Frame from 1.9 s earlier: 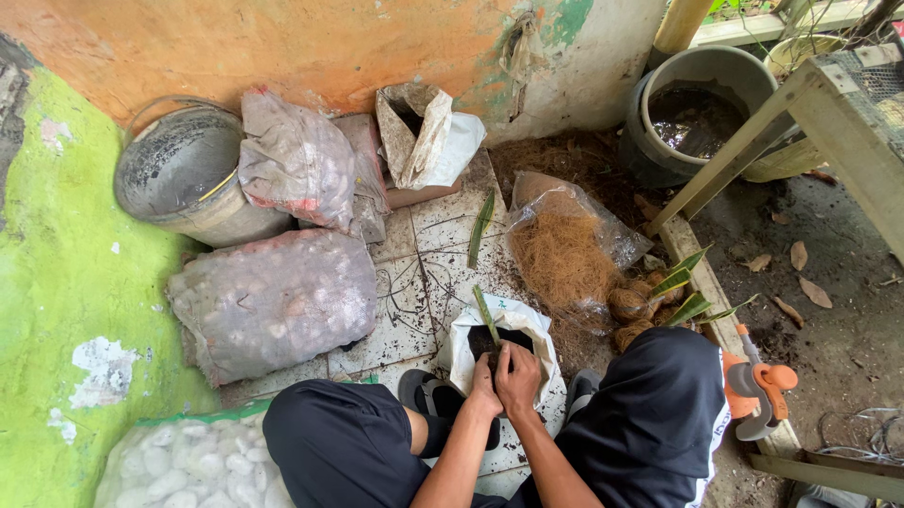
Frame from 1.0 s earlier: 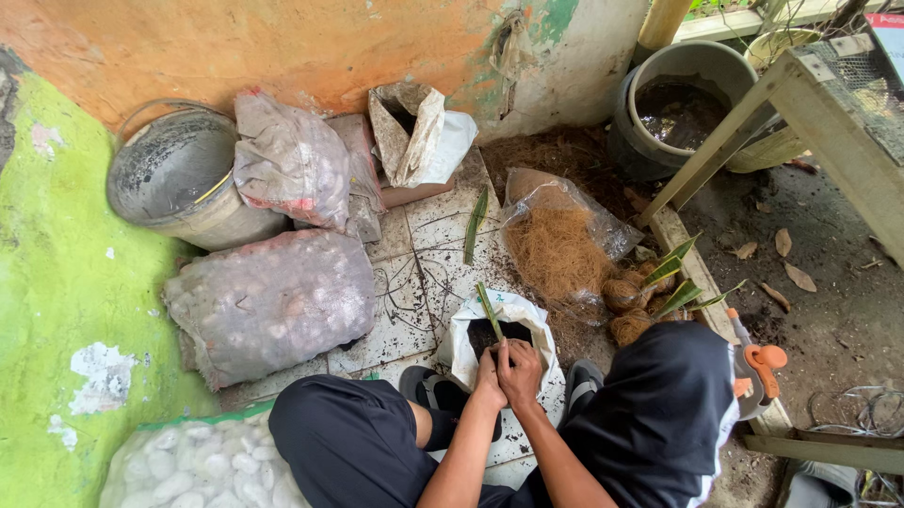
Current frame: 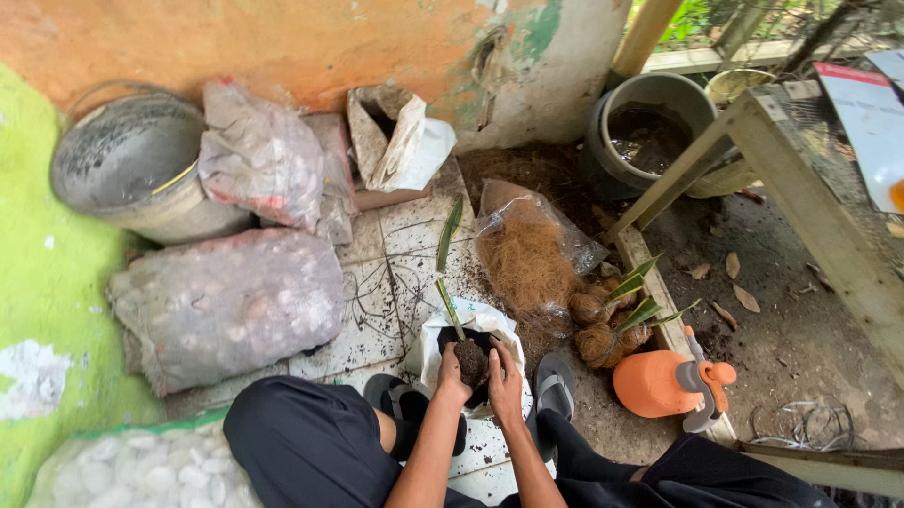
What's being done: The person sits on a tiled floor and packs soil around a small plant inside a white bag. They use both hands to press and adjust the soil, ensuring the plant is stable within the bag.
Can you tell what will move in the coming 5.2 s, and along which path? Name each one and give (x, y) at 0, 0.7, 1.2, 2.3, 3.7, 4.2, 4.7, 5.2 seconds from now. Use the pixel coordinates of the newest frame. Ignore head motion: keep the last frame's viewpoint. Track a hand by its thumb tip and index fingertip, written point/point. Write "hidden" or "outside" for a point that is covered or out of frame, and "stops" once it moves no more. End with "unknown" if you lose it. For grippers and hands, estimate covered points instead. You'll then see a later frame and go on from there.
snake plant cutting with soil ball: (465, 347) (471, 344) (467, 345) (492, 351) (457, 349) (470, 346) stops
left hand: (460, 330)/(473, 337) (469, 331)/(482, 335) (463, 332)/(476, 336) (481, 344)/(488, 344) (467, 336)/(463, 341) (486, 345)/(470, 332) (456, 333)/(469, 332) (451, 330)/(474, 334)
right hand: (491, 349)/(490, 335) (499, 340)/(492, 331) (499, 341)/(493, 330) (497, 340)/(482, 329) (488, 340)/(472, 343) (453, 389)/(458, 365) (450, 399)/(458, 370) (463, 365)/(458, 355)

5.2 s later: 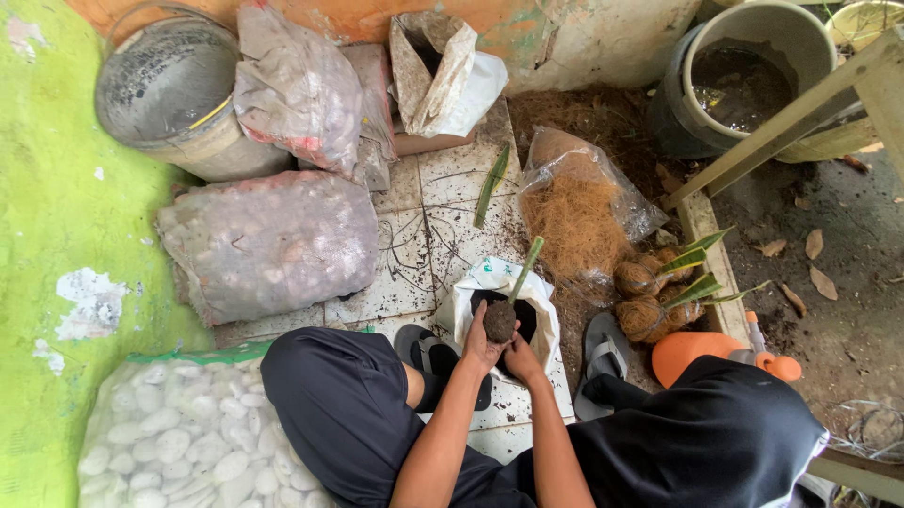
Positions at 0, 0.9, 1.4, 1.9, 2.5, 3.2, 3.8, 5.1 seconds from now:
left hand: (485, 290)/(508, 295) (489, 301)/(514, 302) (491, 300)/(512, 301) (493, 298)/(515, 303) (497, 304)/(515, 308) (493, 305)/(510, 306) (494, 300)/(510, 305) (508, 301)/(518, 303)
right hand: (493, 326)/(490, 314) (501, 325)/(506, 324) (503, 331)/(505, 324) (506, 327)/(502, 322) (519, 305)/(537, 300) (511, 312)/(512, 311) stops

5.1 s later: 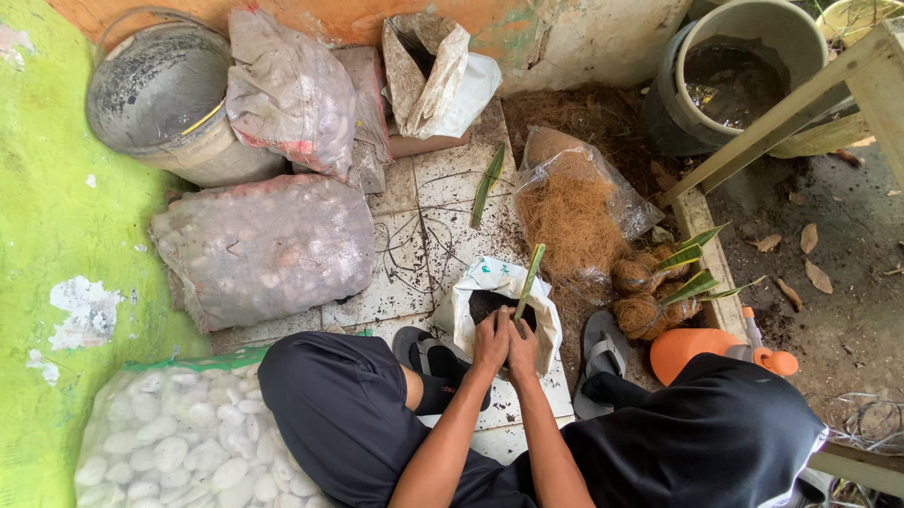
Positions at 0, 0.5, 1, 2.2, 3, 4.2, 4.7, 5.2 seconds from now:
snake plant cutting with soil ball: (516, 320) (515, 319) (514, 320) (512, 317) (510, 313) (507, 320) (497, 316) (496, 321)
left hand: (506, 301)/(516, 303) (500, 299)/(511, 295) (504, 302)/(514, 298) (502, 306)/(514, 305) (496, 300)/(509, 301) (482, 289)/(510, 298) (492, 290)/(510, 297) (514, 306)/(511, 317)
right hand: (506, 309)/(506, 306) (504, 308)/(520, 305) (501, 309)/(518, 306) (521, 302)/(522, 294) (522, 297)/(506, 308) (506, 307)/(505, 310) (504, 303)/(498, 304) (520, 300)/(513, 296)

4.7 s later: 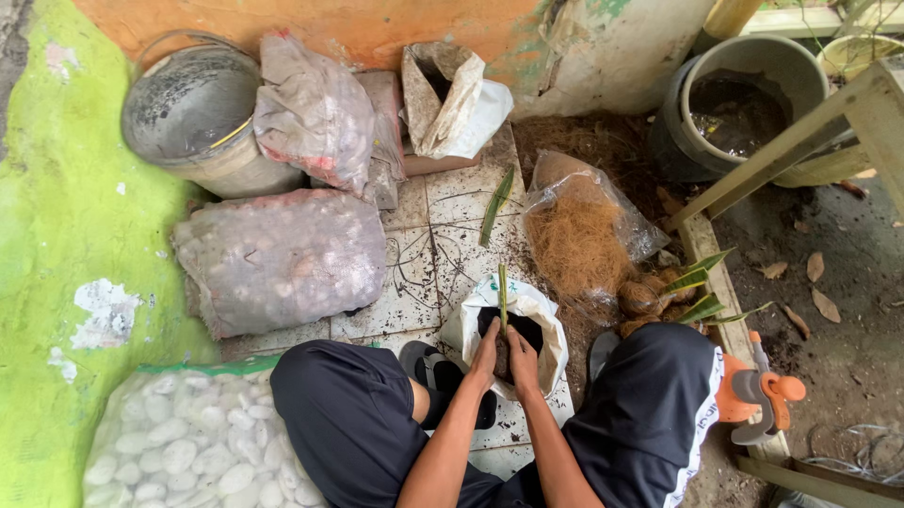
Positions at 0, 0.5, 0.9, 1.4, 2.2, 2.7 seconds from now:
left hand: (498, 307)/(516, 315) (520, 325)/(517, 336) (521, 318)/(513, 328) (522, 319)/(524, 314) (502, 309)/(522, 316) (514, 333)/(512, 338)
right hand: (510, 321)/(504, 322) (527, 319)/(519, 315) stops

